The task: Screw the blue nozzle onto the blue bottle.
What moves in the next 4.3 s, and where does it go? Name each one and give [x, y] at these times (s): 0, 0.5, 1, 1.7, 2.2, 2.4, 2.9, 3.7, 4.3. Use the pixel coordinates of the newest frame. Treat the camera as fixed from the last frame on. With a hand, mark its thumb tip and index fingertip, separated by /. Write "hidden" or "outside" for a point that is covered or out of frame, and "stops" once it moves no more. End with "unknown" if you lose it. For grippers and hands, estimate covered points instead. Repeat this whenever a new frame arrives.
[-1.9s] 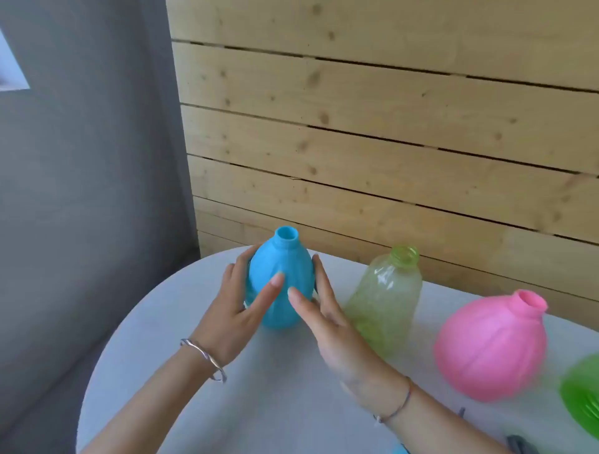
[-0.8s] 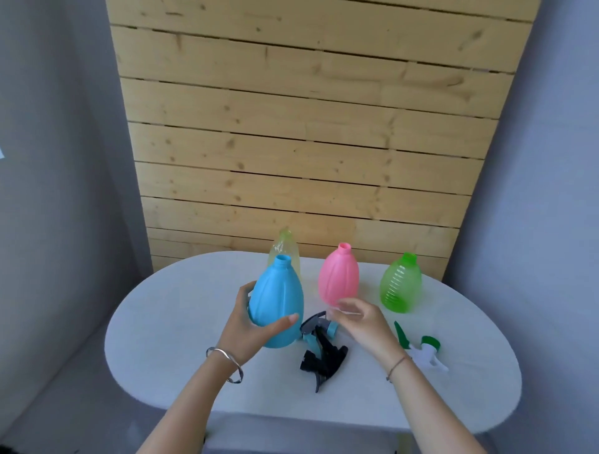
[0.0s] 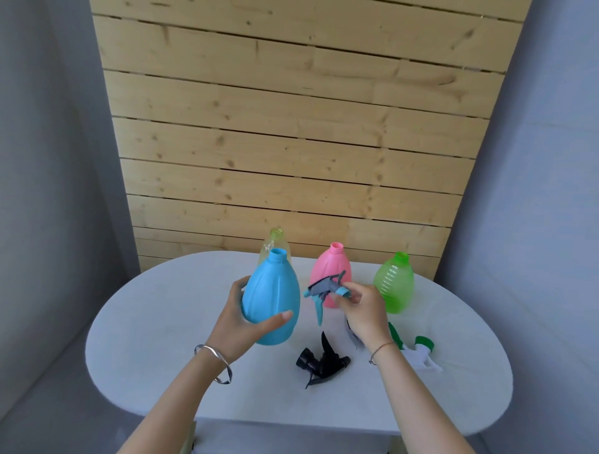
blue plastic bottle: [271, 299] [280, 309] [277, 310] [283, 309] [282, 300] [284, 299] [285, 283] [280, 297] [281, 286]
blue and gray spray nozzle: [327, 287] [366, 217] [376, 203] [320, 238] [340, 243] [341, 243] [353, 251] [344, 247] [349, 250]
left hand: [288, 315]/[258, 276] [298, 333]/[270, 288] [295, 335]/[266, 288] [293, 325]/[281, 284] [266, 276]/[279, 280] [258, 276]/[273, 280] [274, 295]/[267, 271] [249, 274]/[270, 267] [263, 285]/[267, 273]
right hand: [334, 296]/[336, 301] [356, 242]/[358, 230] [359, 229]/[363, 217] [307, 269]/[305, 255] [321, 261]/[313, 249] [319, 262]/[318, 249] [332, 262]/[329, 257] [325, 263]/[322, 255] [326, 262]/[325, 255]

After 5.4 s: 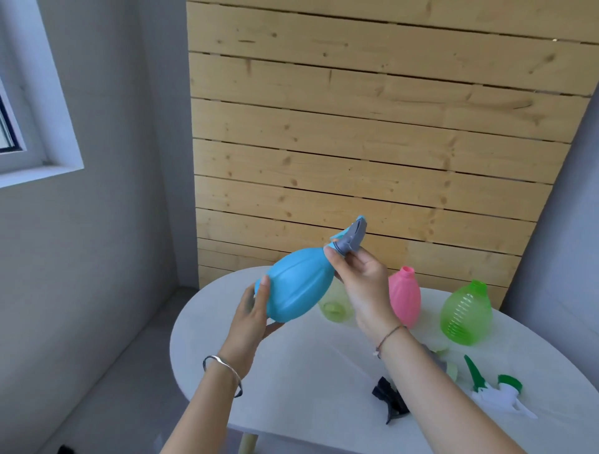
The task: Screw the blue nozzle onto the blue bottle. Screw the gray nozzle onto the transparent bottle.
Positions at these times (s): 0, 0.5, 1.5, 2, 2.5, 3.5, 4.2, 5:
blue plastic bottle: [297, 283] [284, 285] stops
blue and gray spray nozzle: [350, 237] [297, 234] [289, 238] stops
transparent yellowish bottle: [336, 301] [336, 301] [336, 301] [336, 301] [347, 278] [456, 344] [427, 329] [381, 325]
gray and pale green spray nozzle: [439, 360] [439, 360] [439, 360] [439, 360] [439, 360] [439, 360] [451, 323] [513, 227]
left hand: [266, 275]/[274, 275] [257, 295]/[254, 296] [261, 296]/[258, 295] [270, 294]/[268, 291] [330, 293]/[314, 274] [452, 366]/[429, 321] [419, 345]/[398, 310] [382, 343]/[357, 304]
right hand: [326, 249]/[329, 248] [282, 251]/[286, 245] [276, 258]/[281, 252] [319, 250]/[322, 229] [353, 252]/[355, 244] [479, 375]/[475, 355] [454, 340]/[455, 325] [498, 252]/[491, 243]

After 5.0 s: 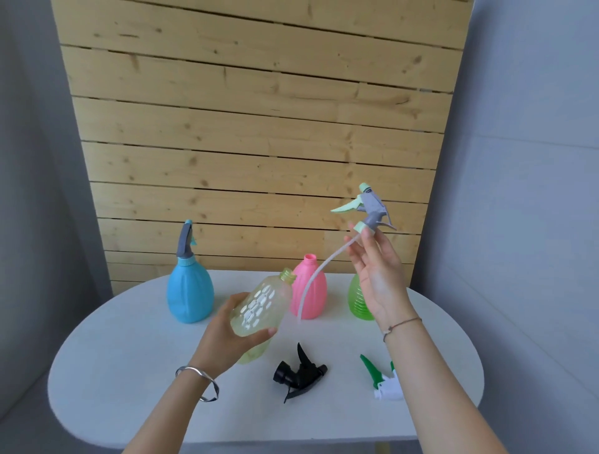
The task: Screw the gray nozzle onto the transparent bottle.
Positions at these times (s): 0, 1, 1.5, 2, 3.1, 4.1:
transparent yellowish bottle: [261, 312] [244, 304] [252, 304] [248, 293] [254, 290] [259, 296]
gray and pale green spray nozzle: [371, 206] [347, 215] [306, 240] [317, 239] [338, 244] [336, 237]
left hand: [275, 330]/[254, 296] [262, 322]/[240, 290] [267, 324]/[249, 284] [261, 308]/[227, 275] [249, 290]/[244, 275] [249, 292]/[261, 288]
right hand: [363, 230]/[359, 223] [328, 233]/[326, 225] [286, 267]/[285, 266] [297, 264]/[291, 260] [314, 260]/[310, 259] [314, 243]/[298, 237]

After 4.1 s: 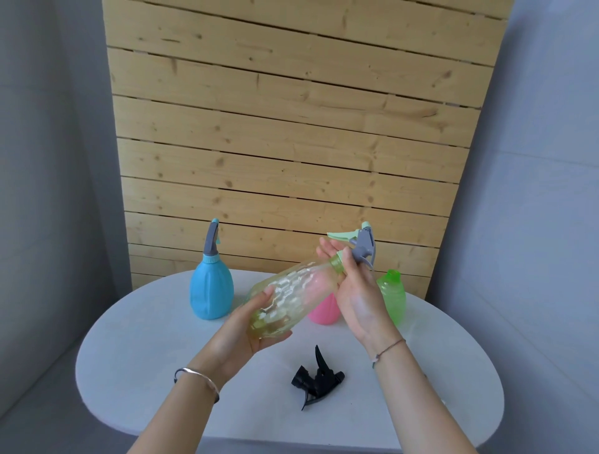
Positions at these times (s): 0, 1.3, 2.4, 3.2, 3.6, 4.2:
transparent yellowish bottle: [293, 298] [259, 354] stops
gray and pale green spray nozzle: [362, 245] [265, 278] [259, 282] stops
left hand: [278, 293]/[286, 290] [263, 379]/[254, 337] [266, 278]/[266, 271] stops
right hand: [342, 250]/[327, 243] [248, 301]/[244, 303] [259, 307]/[252, 293] [260, 306]/[257, 290] [255, 312]/[254, 292] [255, 310]/[251, 294]

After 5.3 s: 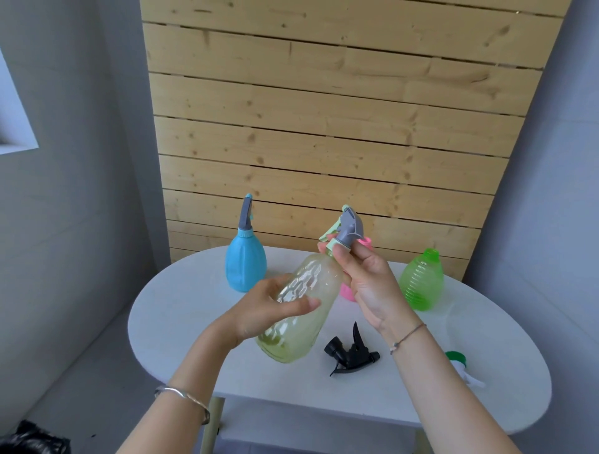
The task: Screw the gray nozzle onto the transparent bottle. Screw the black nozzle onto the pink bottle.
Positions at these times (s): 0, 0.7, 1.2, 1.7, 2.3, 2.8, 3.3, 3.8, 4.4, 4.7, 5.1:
transparent yellowish bottle: [301, 307] [292, 263] [296, 261] [295, 261] [305, 255] stops
gray and pale green spray nozzle: [347, 227] [331, 197] [311, 208] stops
pink plastic bottle: [350, 287] [350, 287] [350, 287] [350, 287] [350, 287] [353, 269] [351, 285] [303, 307] [290, 301] [291, 300] [295, 300]
black spray nozzle: [352, 355] [352, 355] [352, 355] [352, 355] [352, 355] [352, 355] [352, 355] [352, 355] [347, 339] [388, 287] [419, 270]
left hand: [320, 300]/[319, 292] [274, 275]/[261, 255] [266, 284]/[256, 265] [272, 282]/[261, 264] [280, 279]/[273, 263] [303, 283]/[300, 271] [346, 320]/[319, 255] [308, 340]/[291, 281] [297, 328]/[277, 277] [299, 326]/[278, 276] [302, 328]/[283, 277]
right hand: [332, 249]/[325, 240] [312, 223]/[317, 207] [299, 232]/[303, 220] [297, 233]/[302, 223] [324, 231]/[326, 219] [363, 247]/[361, 236] [374, 251]/[384, 246] [354, 334]/[351, 313] [344, 353]/[341, 328] [394, 271]/[384, 276] [430, 250]/[418, 258]

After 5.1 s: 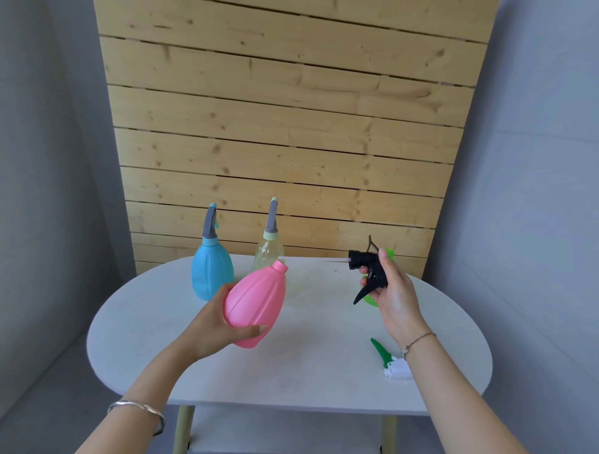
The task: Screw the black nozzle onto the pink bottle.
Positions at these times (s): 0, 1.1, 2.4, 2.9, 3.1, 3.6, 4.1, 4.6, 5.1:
pink plastic bottle: [256, 302] [276, 314] [290, 300] [291, 292] [292, 299] [292, 291] [288, 291] [297, 297] [293, 285]
black spray nozzle: [371, 268] [339, 282] [359, 267] [364, 267] [361, 266] [365, 267] [361, 263] [364, 252] [335, 236]
left hand: [265, 329]/[247, 282] [278, 343]/[273, 288] [264, 281]/[284, 290] [279, 292]/[278, 276] [268, 282]/[281, 286] [275, 285]/[283, 277] [280, 280]/[271, 269] [276, 276]/[293, 283] [298, 296]/[282, 273]
right hand: [379, 249]/[369, 257] [325, 281]/[326, 274] [326, 268]/[329, 264] [332, 265]/[333, 260] [328, 267]/[331, 262] [333, 263]/[334, 257] [330, 262]/[329, 256] [336, 258]/[331, 250] [303, 265]/[308, 274]

